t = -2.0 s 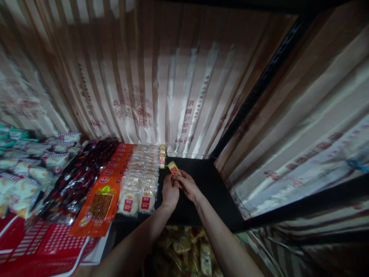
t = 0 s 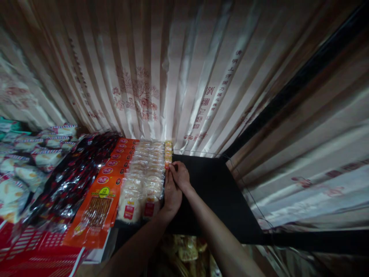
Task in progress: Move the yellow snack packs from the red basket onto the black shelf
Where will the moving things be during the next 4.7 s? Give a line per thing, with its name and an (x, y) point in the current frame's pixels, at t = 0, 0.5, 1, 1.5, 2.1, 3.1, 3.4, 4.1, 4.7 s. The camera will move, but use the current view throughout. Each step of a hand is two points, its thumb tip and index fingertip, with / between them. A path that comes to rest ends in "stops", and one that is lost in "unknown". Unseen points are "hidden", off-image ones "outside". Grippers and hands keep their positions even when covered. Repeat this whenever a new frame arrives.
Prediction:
small yellow snack pack: hidden hidden hidden outside (190, 260) (173, 179) (168, 172) stops
left hand: (177, 182)/(172, 170) (188, 234)/(197, 227) outside/(183, 255) outside/(186, 262) (185, 260)/(185, 247) (179, 202)/(175, 189) (175, 191)/(170, 180) (173, 189)/(169, 179) (184, 234)/(185, 217)
right hand: (172, 165)/(172, 166) (197, 206)/(193, 201) (191, 257)/(192, 241) (198, 264)/(193, 263) (204, 261)/(201, 256) (176, 183)/(176, 182) (171, 176)/(171, 175) (170, 176)/(172, 168) (185, 214)/(179, 207)

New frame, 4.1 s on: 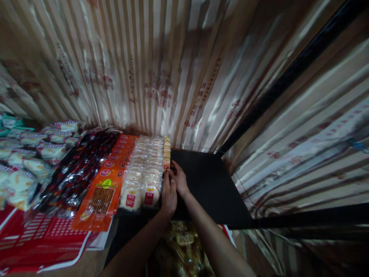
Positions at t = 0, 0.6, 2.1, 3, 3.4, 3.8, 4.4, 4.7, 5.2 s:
small yellow snack pack: hidden hidden (174, 229) (170, 183) (167, 171) stops
left hand: (171, 180)/(168, 171) (181, 218)/(182, 204) (170, 239)/(171, 230) (175, 206)/(172, 192) (172, 189)/(168, 179) (171, 188)/(167, 177) (172, 206)/(174, 196) (177, 246)/(182, 236) unknown
right hand: (169, 169)/(171, 162) (182, 201)/(177, 196) (182, 236)/(180, 228) (173, 187)/(173, 184) (170, 175)/(170, 171) (169, 172)/(171, 166) (180, 186)/(178, 180) (192, 222)/(188, 219) (187, 227)/(182, 226)

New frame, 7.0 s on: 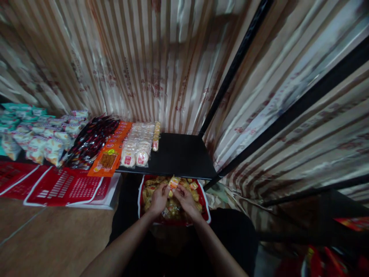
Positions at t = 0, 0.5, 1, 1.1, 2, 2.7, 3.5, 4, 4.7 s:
small yellow snack pack: (174, 184) (174, 165) (160, 148) (159, 147) (156, 147) stops
small yellow snack pack: hidden hidden hidden hidden hidden hidden (170, 186) (177, 172) (177, 152)
left hand: (169, 186)/(170, 186) (168, 171)/(168, 166) (162, 160)/(160, 154) (161, 159)/(159, 153) (157, 157)/(157, 152) (154, 197)/(158, 190) (163, 182)/(166, 182) (170, 169)/(168, 170) (172, 154)/(173, 155)
right hand: (173, 189)/(172, 187) (174, 168)/(173, 165) (162, 152)/(162, 148) (161, 151)/(161, 147) (158, 151)/(159, 145) (169, 197)/(164, 195) (170, 193)/(168, 188) (182, 172)/(183, 168) (179, 152)/(179, 148)

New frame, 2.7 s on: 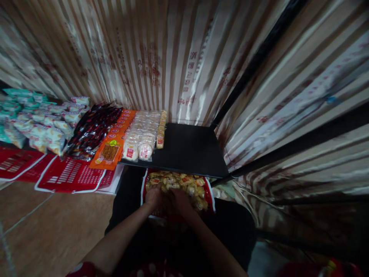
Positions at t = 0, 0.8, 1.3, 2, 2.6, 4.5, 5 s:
small yellow snack pack: hidden (175, 184) (183, 171) (185, 148) (182, 130) (170, 119) (170, 119)
left hand: (158, 193)/(162, 185) (167, 179)/(170, 179) (175, 166)/(173, 167) (179, 150)/(180, 150) (177, 137)/(175, 135) (185, 158)/(190, 157) unknown
right hand: (173, 194)/(168, 191) (174, 191)/(173, 185) (189, 171)/(191, 166) (187, 149)/(187, 143) (183, 132)/(182, 133) (190, 157)/(186, 154) (194, 181)/(194, 179)

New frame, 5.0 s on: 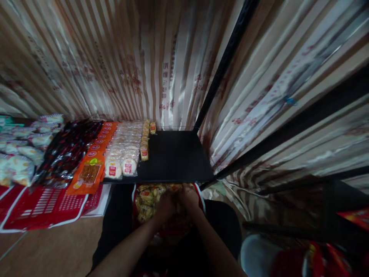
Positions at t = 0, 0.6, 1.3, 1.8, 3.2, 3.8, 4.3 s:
small yellow snack pack: hidden hidden (166, 174) (161, 146) (152, 130) stops
right hand: (182, 188)/(183, 186) (181, 190)/(180, 185) (172, 182)/(171, 174) (166, 152)/(166, 148) (156, 133)/(157, 128) (169, 165)/(166, 159) (184, 199)/(184, 192)

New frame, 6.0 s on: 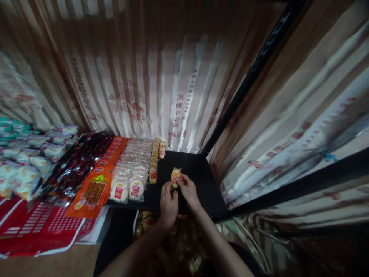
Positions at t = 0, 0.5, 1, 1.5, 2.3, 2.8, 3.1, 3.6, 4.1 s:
small yellow snack pack: (175, 177) (163, 155) stops
small yellow snack pack: hidden hidden hidden hidden hidden (171, 233) (170, 233) (172, 215) (171, 211)
left hand: (173, 192)/(172, 183) (167, 164)/(166, 161) (166, 163)/(163, 159) (166, 163)/(165, 160) (171, 224)/(176, 223) (164, 244)/(166, 230) (166, 241)/(168, 228) (169, 221)/(170, 214) (172, 215)/(176, 208)
right hand: (177, 178)/(177, 175) (165, 157)/(164, 157) (164, 155)/(165, 153) (167, 162)/(168, 158) (177, 220)/(171, 216) (176, 234)/(172, 226) (174, 231)/(171, 227) (174, 219)/(173, 212) (176, 217)/(170, 201)

